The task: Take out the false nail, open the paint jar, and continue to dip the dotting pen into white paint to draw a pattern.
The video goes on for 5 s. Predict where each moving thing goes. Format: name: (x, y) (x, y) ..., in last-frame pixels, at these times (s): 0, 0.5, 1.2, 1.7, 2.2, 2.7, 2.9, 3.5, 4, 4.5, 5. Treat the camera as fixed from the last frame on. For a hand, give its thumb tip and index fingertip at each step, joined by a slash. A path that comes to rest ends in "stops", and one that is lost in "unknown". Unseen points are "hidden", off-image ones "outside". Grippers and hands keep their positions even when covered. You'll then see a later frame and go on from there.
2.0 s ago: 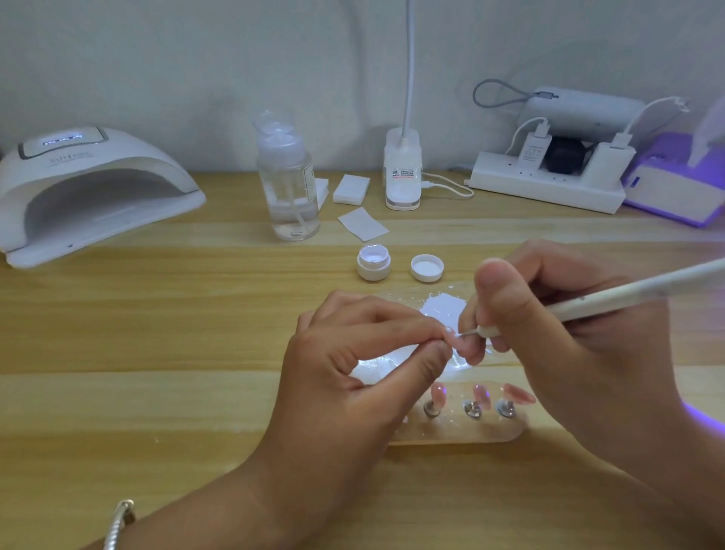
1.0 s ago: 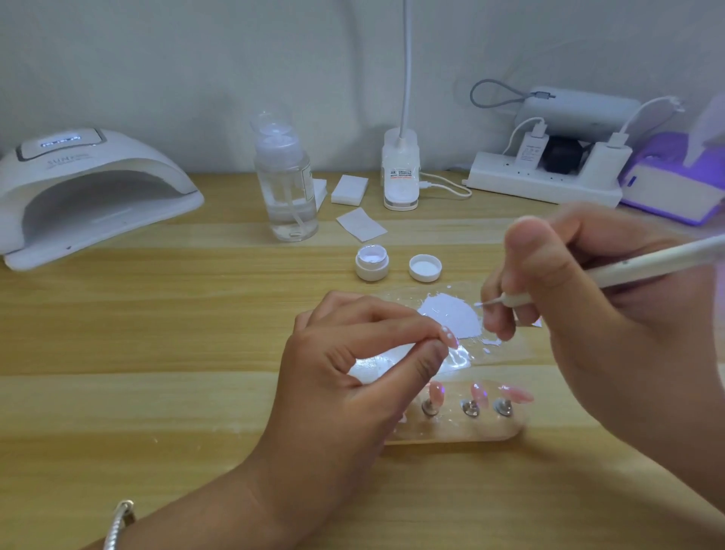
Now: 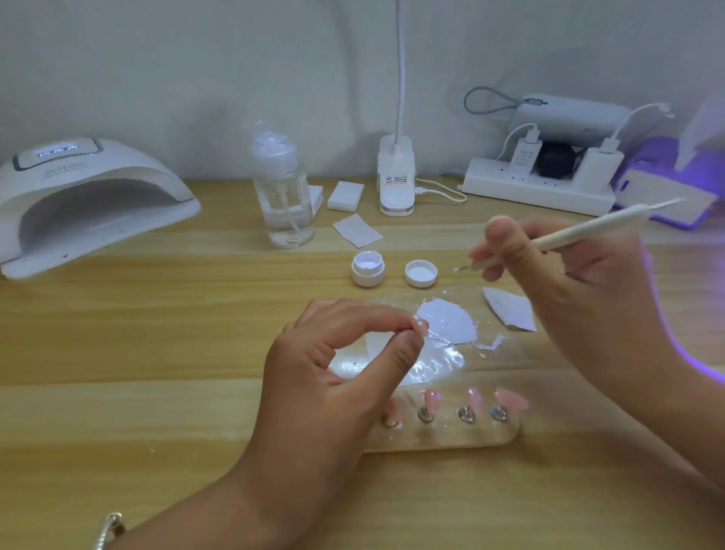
white dotting pen: (566, 237) (588, 315) (584, 319) (591, 310) (604, 289) (586, 320) (588, 319) (555, 298) (521, 290) (540, 284) (599, 283)
pink false nail on metal holder: (420, 328) (434, 338) (432, 340) (433, 337) (379, 327) (363, 405) stops
pink false nail on metal holder: (390, 413) (390, 413) (390, 413) (390, 413) (390, 413) (390, 413) (390, 413) (390, 413) (392, 414) (393, 424) (387, 342)
left hand: (427, 342)/(433, 340) (437, 351)/(444, 335) (435, 348)/(447, 331) (433, 350)/(441, 334) (399, 349)/(390, 337) (368, 426)/(374, 402) (368, 426)/(377, 404) (382, 449)/(394, 400) (402, 417)/(400, 410) (409, 419)/(403, 418) (399, 345)/(398, 329)
right hand: (495, 217)/(480, 255) (488, 264)/(489, 328) (461, 280)/(462, 326) (475, 269)/(486, 326) (529, 232)/(528, 294) (509, 275)/(520, 324) (502, 280)/(515, 328) (480, 271)/(483, 309) (464, 266)/(465, 308) (485, 259)/(477, 295) (501, 232)/(512, 284)

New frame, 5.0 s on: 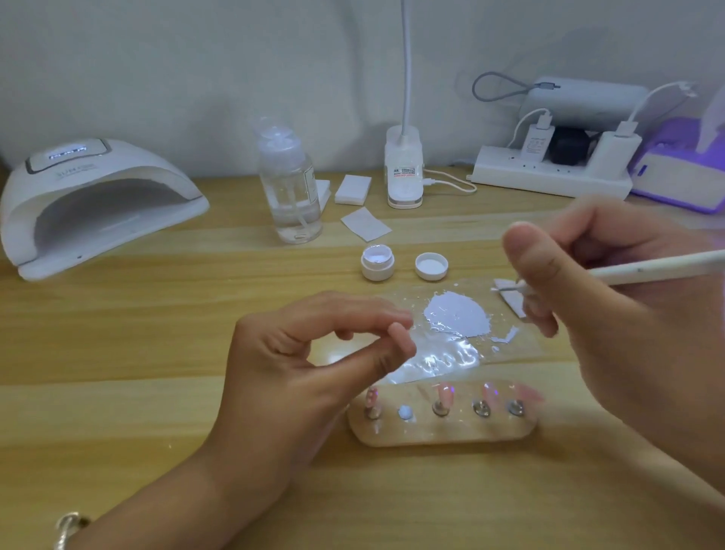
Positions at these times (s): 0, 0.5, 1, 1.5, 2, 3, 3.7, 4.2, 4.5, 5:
white dotting pen: (623, 273) (589, 296) (587, 291) (588, 286) (554, 240) (609, 266) (594, 304) (590, 302) (591, 298) (534, 252)
pink false nail on metal holder: (401, 338) (442, 349) (441, 348) (441, 349) (429, 338) (427, 338) (434, 344) (433, 346) (433, 344) (429, 340)
left hand: (413, 340)/(411, 324) (448, 349)/(457, 340) (443, 346)/(457, 340) (449, 347)/(461, 338) (439, 344)/(447, 336) (438, 343)/(440, 343) (446, 346)/(459, 336) (443, 350)/(447, 346) (447, 352)/(448, 347) (440, 344)/(444, 346)
right hand: (517, 222)/(529, 276) (471, 246)/(481, 320) (463, 253)/(474, 317) (458, 258)/(474, 319) (480, 221)/(484, 272) (485, 230)/(483, 270) (467, 264)/(475, 327) (458, 269)/(464, 326) (461, 269)/(466, 327) (485, 232)/(475, 283)

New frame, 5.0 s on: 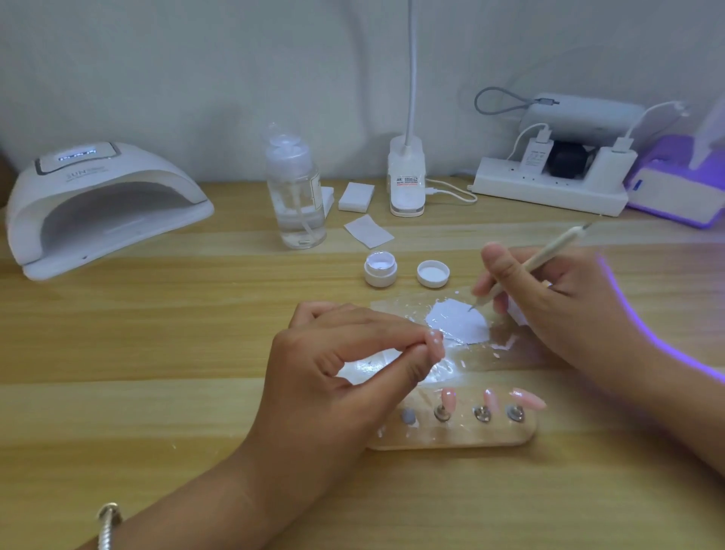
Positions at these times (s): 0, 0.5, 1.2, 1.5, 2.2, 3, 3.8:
white dotting pen: (535, 262) (564, 252) (595, 339) (595, 340) (592, 333) (617, 311) (612, 304)
pink false nail on metal holder: (435, 345) (434, 345) (435, 344) (435, 345) (434, 345) (420, 402) (410, 402)
left hand: (444, 350)/(448, 351) (442, 351)/(446, 351) (441, 348)/(448, 345) (441, 349)/(448, 349) (440, 350)/(444, 348) (434, 414)/(430, 401) (425, 408)/(417, 407)
right hand: (488, 242)/(477, 291) (511, 224)/(481, 258) (482, 282)/(478, 332) (473, 290)/(468, 336) (474, 287)/(474, 332) (531, 262)/(523, 303) (512, 268)/(522, 313)

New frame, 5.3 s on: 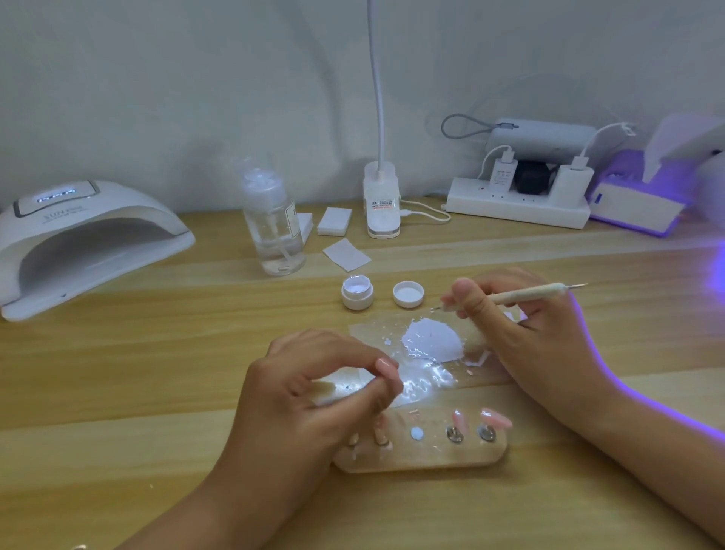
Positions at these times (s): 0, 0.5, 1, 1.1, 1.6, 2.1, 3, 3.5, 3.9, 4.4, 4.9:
white dotting pen: (510, 297) (549, 340) (537, 347) (535, 346) (532, 347) (552, 298) (535, 290) (530, 356) (530, 357) (531, 353) (545, 288)
pink false nail on metal holder: (387, 370) (401, 370) (410, 381) (410, 381) (409, 382) (408, 379) stops
left hand: (403, 379)/(397, 378) (409, 370)/(421, 367) (410, 377)/(426, 372) (412, 376)/(428, 371) (413, 377)/(430, 375) (412, 375)/(424, 371) (410, 377)/(415, 379) (415, 376)/(428, 378) (417, 379)/(433, 369) (417, 380)/(433, 374) (410, 376)/(419, 378)
right hand: (456, 281)/(445, 303) (432, 315)/(439, 338) (430, 301)/(445, 361) (429, 302)/(444, 361) (423, 308)/(437, 366) (463, 246)/(488, 310) (465, 250)/(447, 288) (434, 314)/(439, 368) (427, 315)/(436, 368) (424, 323)/(428, 367) (456, 258)/(459, 300)

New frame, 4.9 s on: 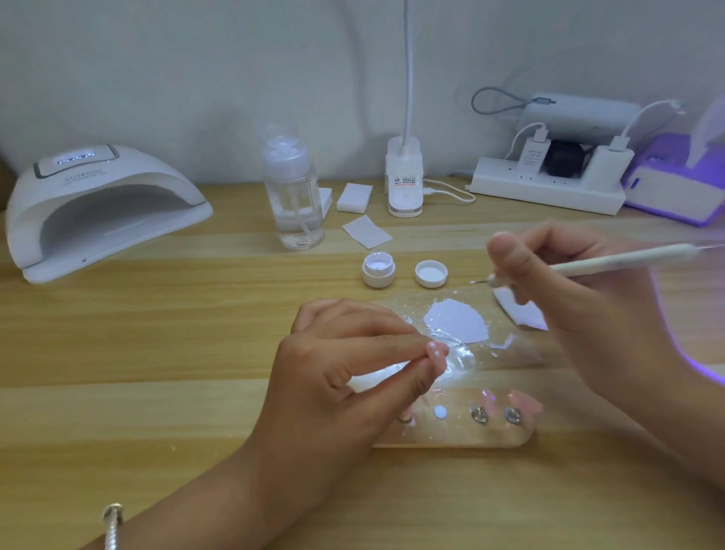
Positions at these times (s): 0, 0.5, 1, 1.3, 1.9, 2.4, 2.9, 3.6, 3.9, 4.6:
white dotting pen: (595, 265) (523, 296) (580, 276) (584, 331) (581, 327) (581, 326) (582, 325) (614, 276) (606, 293) (595, 294)
left hand: (441, 352)/(450, 355) (436, 348)/(440, 355) (439, 348)/(440, 356) (443, 352)/(451, 354) (437, 355)/(451, 353) (439, 356)/(452, 353) (438, 353)/(455, 349) (438, 351)/(443, 359) (441, 358)/(435, 368) (449, 374)/(436, 376)
right hand: (498, 231)/(495, 277) (469, 260)/(464, 307) (510, 226)/(479, 267) (473, 290)/(473, 350) (465, 282)/(463, 342) (461, 286)/(460, 343) (463, 286)/(461, 344) (520, 240)/(517, 296) (505, 262)/(522, 311) (507, 267)/(513, 313)

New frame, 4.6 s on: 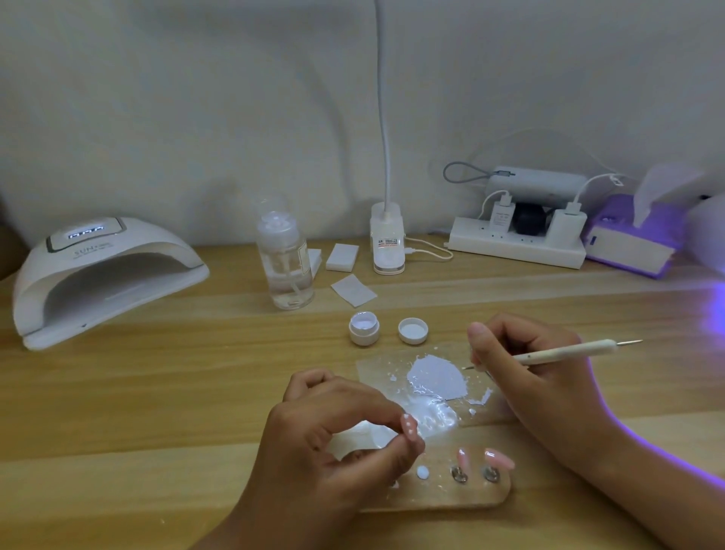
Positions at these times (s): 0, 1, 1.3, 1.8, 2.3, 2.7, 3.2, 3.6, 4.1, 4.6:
white dotting pen: (552, 355) (549, 352) (549, 352) (549, 353) (551, 351) (551, 352) (546, 348) (544, 349) (538, 348) (532, 349)
pink false nail on metal holder: (409, 428) (433, 463) (430, 464) stops
left hand: (423, 437)/(413, 438) (447, 478)/(441, 466) (445, 473)/(435, 468) (441, 468)/(431, 465) (425, 497)/(417, 455) (395, 490)/(390, 477) (395, 477)/(398, 474) (397, 482)/(397, 472) (472, 502)/(457, 441) (475, 467)/(462, 467)

